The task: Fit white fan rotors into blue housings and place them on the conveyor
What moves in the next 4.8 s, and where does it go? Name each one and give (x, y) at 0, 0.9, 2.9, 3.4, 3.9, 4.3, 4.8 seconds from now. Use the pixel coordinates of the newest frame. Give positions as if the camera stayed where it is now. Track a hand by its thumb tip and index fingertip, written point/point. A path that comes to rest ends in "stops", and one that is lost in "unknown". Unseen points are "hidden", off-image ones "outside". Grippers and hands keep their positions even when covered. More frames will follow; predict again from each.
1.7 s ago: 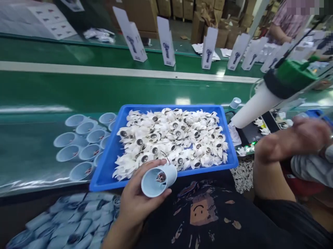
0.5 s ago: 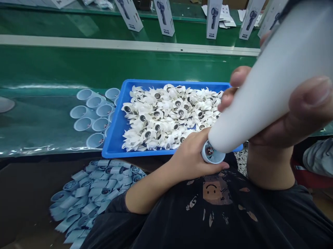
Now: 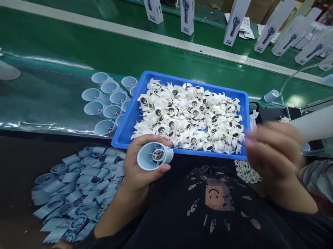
white dispenser tube with green cap: (315, 124) (315, 124) (315, 124) (315, 124) (317, 110) (327, 117) (312, 126)
light blue fan housing: (154, 156) (184, 152) hidden (193, 78) stops
light blue fan housing: (105, 127) (105, 127) (105, 127) (104, 128) (212, 159) (229, 167) (219, 155)
left hand: (171, 167)/(156, 140) (187, 164)/(182, 138) (194, 70)/(189, 60) (109, 136)/(98, 126) (219, 172)/(218, 143) (243, 177)/(237, 160) (231, 171)/(231, 144)

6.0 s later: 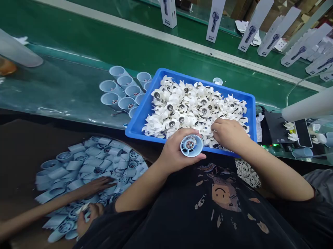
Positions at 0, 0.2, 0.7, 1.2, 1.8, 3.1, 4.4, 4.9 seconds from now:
light blue fan housing: (191, 145) (193, 148) (193, 150) (200, 166) (202, 151) (233, 143) (213, 77) (240, 87)
light blue fan housing: hidden hidden hidden hidden hidden hidden (103, 90) (86, 95)
white fan rotor: hidden hidden hidden (199, 162) (198, 149) (223, 144) hidden hidden
left hand: (206, 157)/(199, 134) (207, 160)/(200, 137) (205, 161)/(199, 138) (205, 165)/(209, 148) (208, 155)/(204, 137) (224, 151)/(227, 135) (218, 79)/(215, 74) (102, 100)/(87, 84)
right hand: (214, 132)/(213, 133) (213, 130)/(210, 131) (212, 132)/(208, 126) (197, 161)/(197, 161) (209, 169)/(208, 154) (245, 179)/(224, 150) (269, 182)/(259, 175) unknown

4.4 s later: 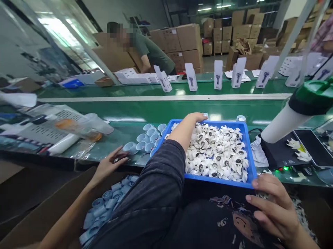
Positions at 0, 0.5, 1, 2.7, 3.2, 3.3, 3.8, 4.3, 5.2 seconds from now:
white dispenser tube with green cap: (294, 114) (294, 114) hidden (280, 151) (273, 124) stops
light blue fan housing: (205, 116) (214, 123) stops
light blue fan housing: (130, 147) (127, 147) (148, 156) (188, 159) (185, 159) (184, 159) (195, 169) (200, 178) (214, 163)
white fan rotor: hidden hidden hidden hidden hidden hidden (219, 157) (205, 179) (216, 162)
left hand: (211, 115)/(209, 111) (135, 148)/(129, 140) (155, 160)/(141, 150) (201, 166)/(194, 152) (198, 164)/(192, 151) (197, 163)/(190, 150) (201, 180)/(200, 156) (209, 185)/(209, 166) (214, 168)/(223, 150)

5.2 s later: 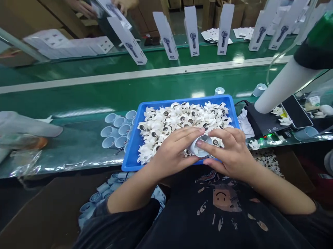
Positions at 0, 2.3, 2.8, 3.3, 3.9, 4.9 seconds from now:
white dispenser tube with green cap: (291, 75) (291, 75) (291, 75) (296, 96) (289, 122) (274, 112)
light blue fan housing: (201, 146) hidden (197, 97) stops
light blue fan housing: (109, 142) (109, 142) (107, 140) (146, 150) (224, 170) (219, 162)
right hand: (203, 160)/(198, 143) (251, 181)/(237, 177) unknown

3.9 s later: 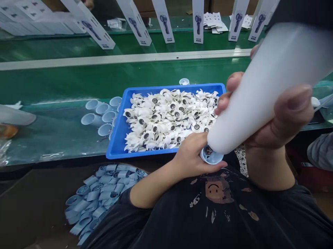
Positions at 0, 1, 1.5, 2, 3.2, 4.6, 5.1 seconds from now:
white dispenser tube with green cap: (268, 83) (259, 88) (272, 92) (272, 92) (272, 92) hidden hidden
light blue fan housing: (211, 154) (209, 149) (144, 136) hidden (181, 152) (176, 78) (176, 78)
left hand: (230, 165)/(219, 143) (217, 159)/(212, 130) (151, 139)/(143, 122) unknown

